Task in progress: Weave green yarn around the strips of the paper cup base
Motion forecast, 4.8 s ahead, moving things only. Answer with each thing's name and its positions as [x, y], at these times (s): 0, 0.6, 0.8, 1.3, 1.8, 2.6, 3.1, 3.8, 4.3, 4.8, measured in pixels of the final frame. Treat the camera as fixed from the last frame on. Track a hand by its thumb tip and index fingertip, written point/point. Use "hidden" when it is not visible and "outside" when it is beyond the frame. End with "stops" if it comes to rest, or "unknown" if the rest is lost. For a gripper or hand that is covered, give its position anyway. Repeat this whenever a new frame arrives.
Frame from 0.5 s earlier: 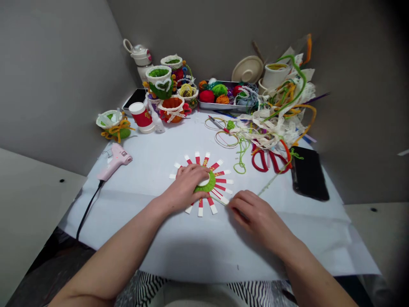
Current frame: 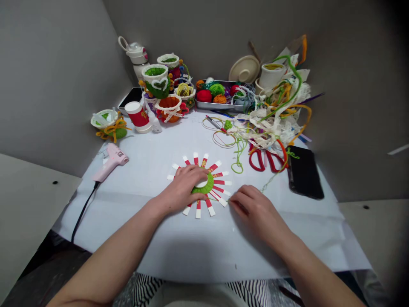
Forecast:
red and white paper cup base with cut strips: [202, 183] [201, 183] [201, 182] [202, 173] [204, 175] stops
green yarn strand: [227, 201] [217, 177] [217, 176] [217, 180] [216, 185] [216, 204] [224, 200] [220, 179] [217, 184] [216, 193]
left hand: [206, 197]/[208, 184] [206, 192]/[207, 180] [206, 190]/[205, 175] [196, 176]/[209, 167] [197, 180]/[211, 176] [205, 186]/[210, 177] [205, 186]/[210, 177] [208, 185]/[211, 173] [201, 179]/[210, 170] [204, 186]/[210, 177]
right hand: [232, 199]/[230, 204] [221, 179]/[222, 184] [221, 178]/[222, 183] [221, 181]/[219, 184] [222, 185]/[218, 189] [220, 205]/[221, 213] [229, 201]/[230, 209] [221, 179]/[227, 186] [220, 184]/[222, 189] [221, 192]/[219, 196]

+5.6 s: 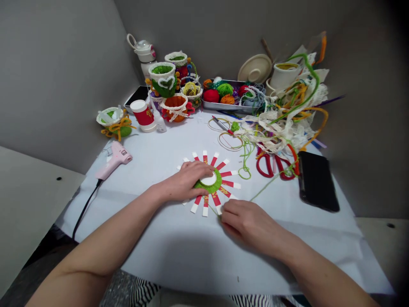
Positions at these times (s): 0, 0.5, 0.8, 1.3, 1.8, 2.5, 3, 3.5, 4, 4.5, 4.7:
green yarn strand: [219, 216] [225, 195] [225, 185] [224, 187] [221, 198] [221, 216] [227, 196] [225, 184] [221, 191] [220, 195] [221, 202]
right hand: [223, 218]/[228, 227] [228, 193]/[229, 198] [226, 185]/[230, 193] [225, 188]/[226, 194] [225, 199]/[222, 202] [227, 219]/[229, 229] [231, 192]/[235, 199] [227, 184]/[233, 192] [225, 191]/[226, 197] [224, 196]/[224, 202] [225, 202]/[225, 206]

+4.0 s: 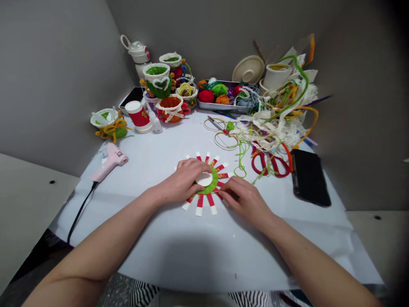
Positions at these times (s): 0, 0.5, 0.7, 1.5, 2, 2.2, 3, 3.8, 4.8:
green yarn strand: [217, 189] [217, 194] [218, 200] [222, 215] [227, 206] [227, 192] [221, 182] [223, 195] [229, 197]
left hand: [203, 185]/[213, 176] [207, 193]/[212, 182] [206, 193]/[211, 181] [205, 194]/[211, 182] [206, 194]/[212, 182] [206, 194]/[212, 182] [203, 185]/[214, 172] [208, 193]/[213, 180] [208, 193]/[213, 180]
right hand: [221, 189]/[223, 196] [221, 195]/[221, 200] [222, 201]/[222, 205] [228, 219]/[235, 229] [234, 209]/[239, 219] [230, 190]/[238, 201] [224, 185]/[228, 192] [229, 197]/[224, 199] [233, 198]/[234, 204]

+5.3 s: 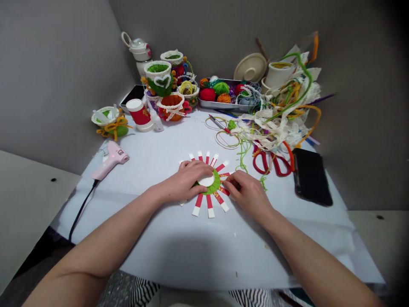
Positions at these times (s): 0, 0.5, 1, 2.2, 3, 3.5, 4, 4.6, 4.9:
green yarn strand: [223, 182] [223, 180] [221, 187] [231, 213] [231, 196] [225, 182] [226, 185] [226, 197] [228, 207]
left hand: [205, 188]/[214, 179] [209, 188]/[214, 172] [209, 189]/[215, 179] [210, 196]/[216, 181] [209, 197]/[215, 181] [210, 195]/[215, 181] [205, 185]/[215, 169] [204, 190]/[214, 180] [213, 197]/[215, 179]
right hand: [226, 181]/[228, 187] [227, 181]/[229, 187] [225, 187]/[225, 192] [238, 213]/[240, 226] [234, 194]/[236, 199] [229, 182]/[231, 188] [228, 184]/[229, 189] [231, 196]/[228, 201] [234, 205]/[232, 213]

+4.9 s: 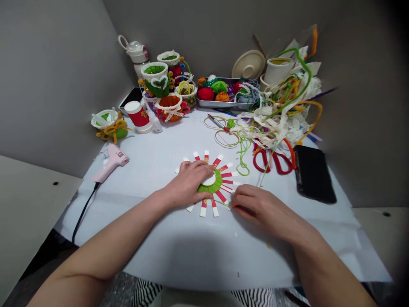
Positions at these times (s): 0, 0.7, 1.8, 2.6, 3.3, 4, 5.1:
green yarn strand: [228, 206] [233, 199] [227, 183] [224, 200] [223, 216] [226, 182] [225, 196]
left hand: [213, 197]/[215, 179] [213, 198]/[216, 179] [215, 188]/[215, 170] [210, 193]/[217, 177] [210, 195]/[216, 179] [212, 196]/[216, 180] [211, 192]/[216, 178]
right hand: [234, 204]/[232, 213] [238, 199]/[239, 206] [230, 183]/[233, 189] [228, 199]/[226, 204] [228, 216]/[231, 225] [231, 184]/[231, 189] [228, 196]/[227, 201]

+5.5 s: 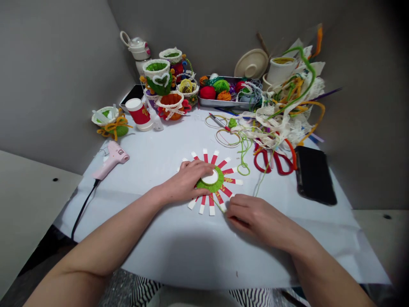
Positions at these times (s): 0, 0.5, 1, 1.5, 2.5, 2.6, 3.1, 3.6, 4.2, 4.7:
green yarn strand: [226, 216] [231, 197] [228, 180] [227, 184] [232, 205] [233, 211] [236, 206] [230, 186] [228, 181] [226, 186]
left hand: [209, 191]/[214, 178] [209, 191]/[214, 178] [210, 191]/[215, 178] [209, 186]/[213, 170] [210, 196]/[216, 180] [210, 197]/[215, 180] [210, 196]/[216, 180] [210, 196]/[216, 181] [211, 191]/[215, 175] [201, 184]/[213, 181]
right hand: [230, 214]/[232, 224] [237, 197]/[237, 204] [232, 183]/[231, 187] [229, 185]/[230, 191] [239, 205]/[239, 214] [240, 211]/[242, 220] [241, 206]/[245, 213] [232, 186]/[237, 193] [228, 182]/[233, 189] [229, 187]/[229, 193]

